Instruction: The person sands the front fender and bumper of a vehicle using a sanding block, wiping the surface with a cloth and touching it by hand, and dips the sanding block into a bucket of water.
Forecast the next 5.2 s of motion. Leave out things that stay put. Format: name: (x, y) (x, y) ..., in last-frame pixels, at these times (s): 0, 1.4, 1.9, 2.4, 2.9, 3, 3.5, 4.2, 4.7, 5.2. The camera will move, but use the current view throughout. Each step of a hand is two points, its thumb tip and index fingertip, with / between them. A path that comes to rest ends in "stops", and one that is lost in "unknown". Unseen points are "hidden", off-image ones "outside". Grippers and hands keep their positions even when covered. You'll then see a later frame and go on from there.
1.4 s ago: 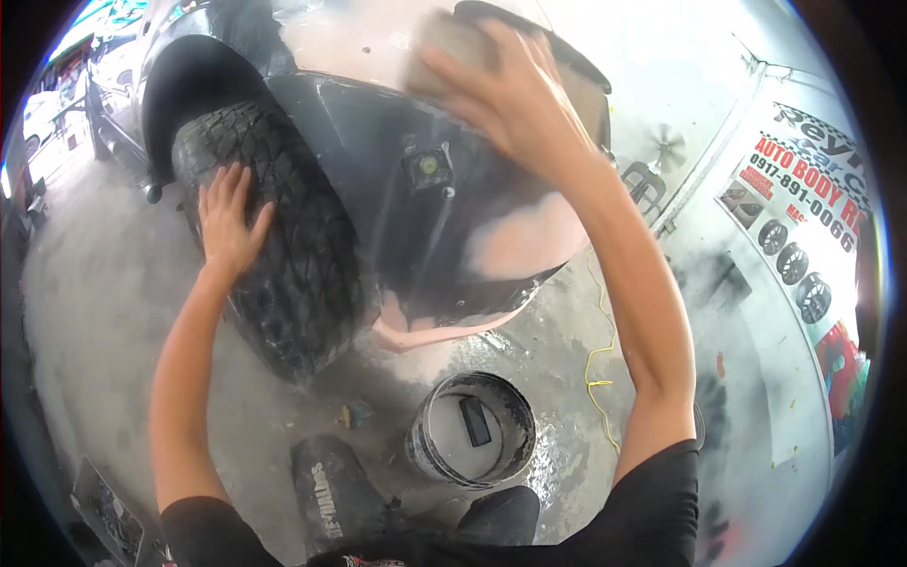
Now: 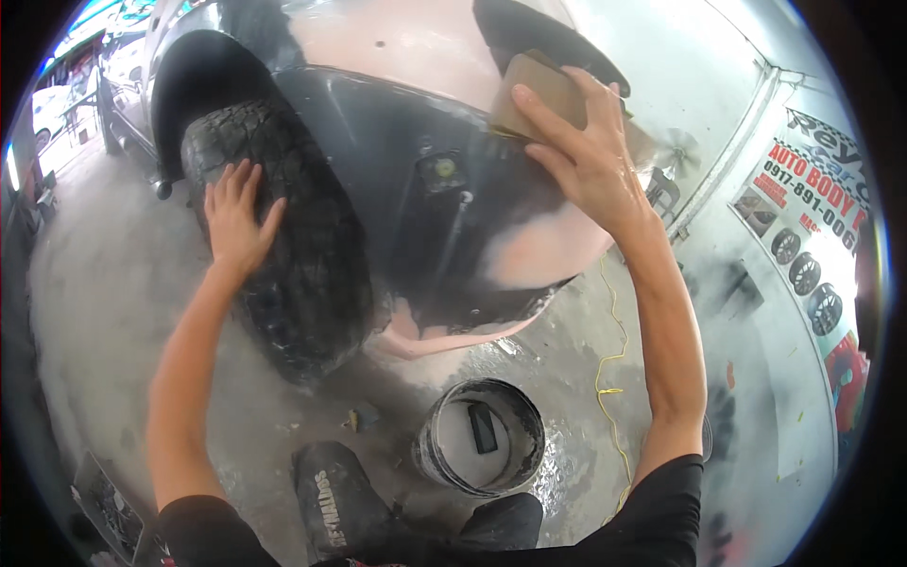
sanding block wrapped in tan sandpaper: (564, 113) (415, 42) (486, 40) (490, 48) (532, 111) (542, 128) (559, 105) (550, 104) (551, 109) (585, 165)
right hand: (523, 135)/(507, 89) (367, 67)/(326, 28) (441, 69)/(420, 15) (446, 86)/(424, 30) (485, 131)/(467, 72) (504, 147)/(488, 90) (502, 123)/(482, 72) (489, 123)/(466, 78) (502, 122)/(479, 76) (559, 184)/(547, 135)

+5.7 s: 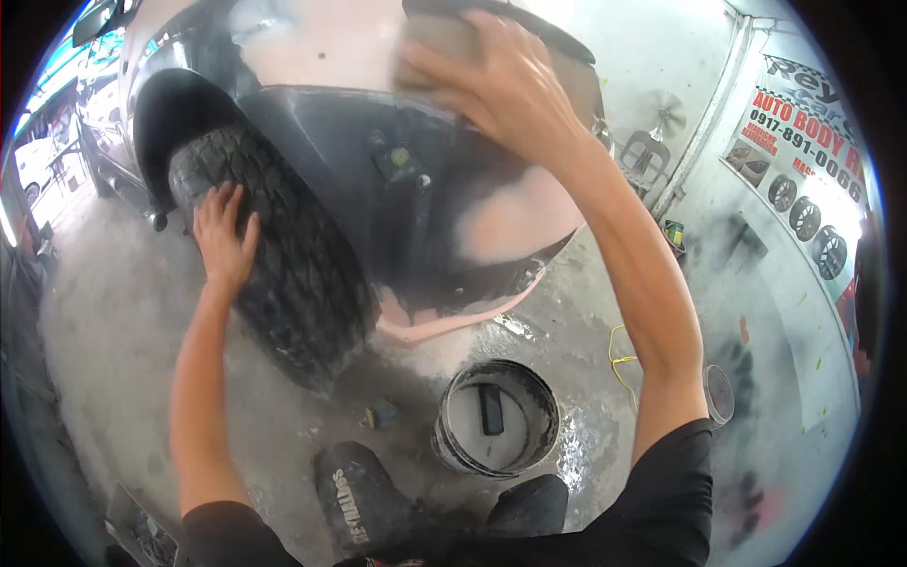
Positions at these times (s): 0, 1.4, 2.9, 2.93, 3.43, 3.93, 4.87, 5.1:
sanding block wrapped in tan sandpaper: (485, 64) (431, 59) (500, 75) (495, 65) (462, 54) (414, 47) (531, 92) (555, 274)
left hand: (249, 215)/(237, 185) (245, 221)/(231, 190) (251, 215)/(234, 184) (254, 213)/(238, 181) (252, 213)/(237, 182) (248, 219)/(234, 188) (249, 214)/(237, 184) (239, 209)/(211, 180)
right hand: (435, 95)/(400, 53) (412, 102)/(378, 67) (456, 99)/(429, 62) (453, 94)/(428, 56) (423, 93)/(388, 57) (394, 85)/(348, 56) (519, 123)/(492, 83) (530, 304)/(537, 263)

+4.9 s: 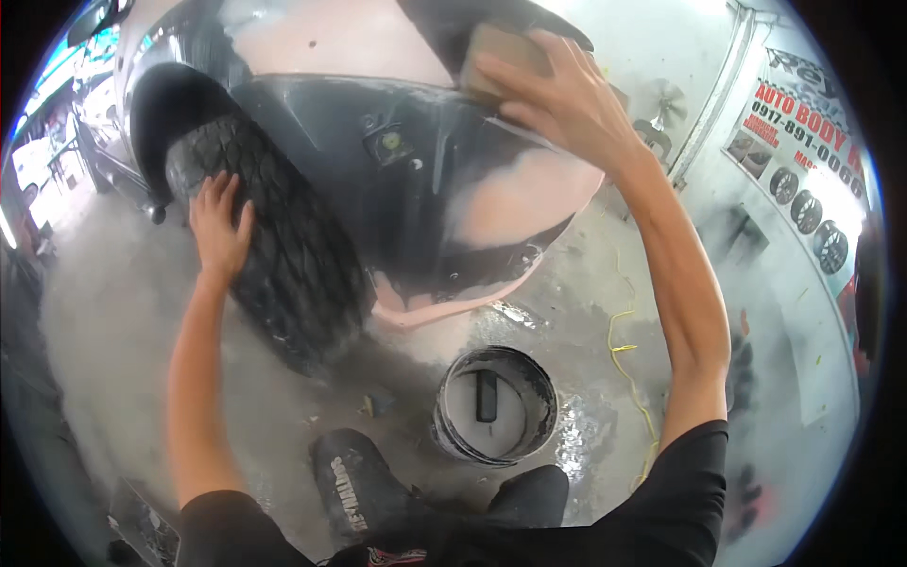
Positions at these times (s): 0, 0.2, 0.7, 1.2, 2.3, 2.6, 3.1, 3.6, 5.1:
sanding block wrapped in tan sandpaper: (531, 78) (553, 259) (500, 395) (472, 408) (444, 417) (487, 387) (375, 393) (219, 480) (322, 27)
left hand: (248, 199)/(236, 170) (238, 195)/(210, 166) (492, 186)/(478, 94) (496, 385)/(481, 375) (468, 440)/(481, 420) (490, 408)/(509, 369) (379, 422)/(412, 380) (234, 481)/(227, 449) (318, 64)/(391, 25)
right hand: (518, 109)/(492, 68) (529, 290)/(536, 248) (510, 377)/(505, 367) (508, 393)/(506, 385) (518, 416)/(553, 395) (516, 407)/(549, 386) (452, 422)/(453, 421) (528, 309)/(526, 326) (451, 385)/(465, 383)

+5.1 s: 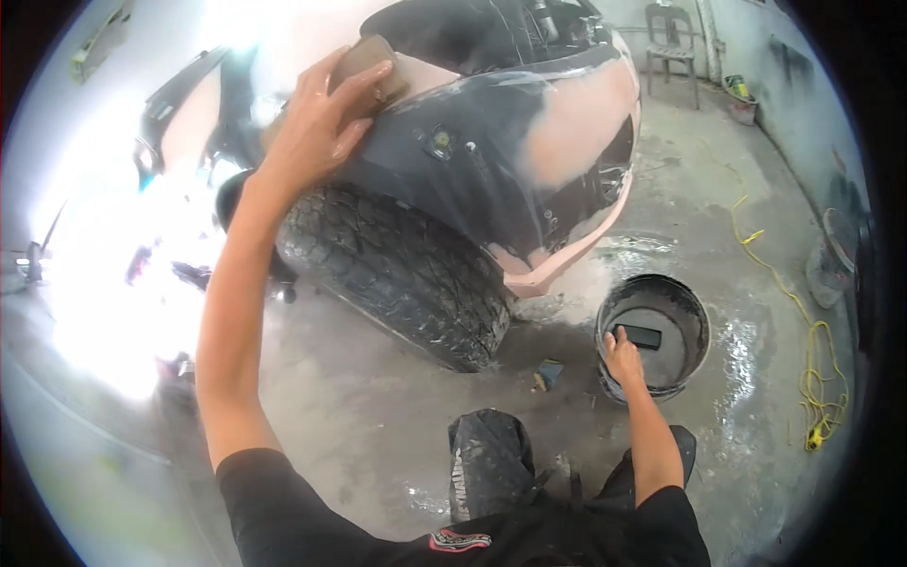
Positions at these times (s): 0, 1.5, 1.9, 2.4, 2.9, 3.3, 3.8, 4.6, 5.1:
sanding block wrapped in tan sandpaper: (340, 94) (360, 88) (354, 81) (357, 87) (368, 96) (376, 95) (376, 95) (385, 91) (378, 87)
left hand: (357, 118)/(385, 65) (380, 110)/(420, 58) (375, 111)/(382, 64) (359, 105)/(366, 86) (386, 166)/(352, 120) (380, 142)/(359, 116) (384, 128)/(377, 78) (394, 110)/(419, 69) (388, 114)/(414, 75)
right hand: (608, 334)/(621, 329) (613, 344)/(621, 357) stops

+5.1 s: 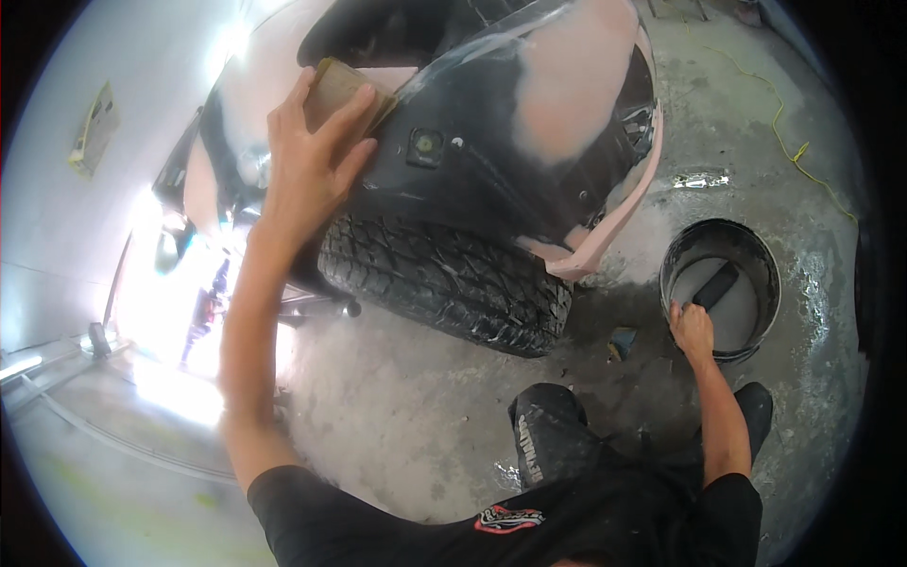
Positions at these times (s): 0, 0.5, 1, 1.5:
sanding block wrapped in tan sandpaper: (335, 116) (335, 94) (330, 102) (352, 92)
left hand: (359, 138)/(365, 89) (363, 114)/(389, 74) (369, 107)/(398, 70) (382, 105)/(412, 69)

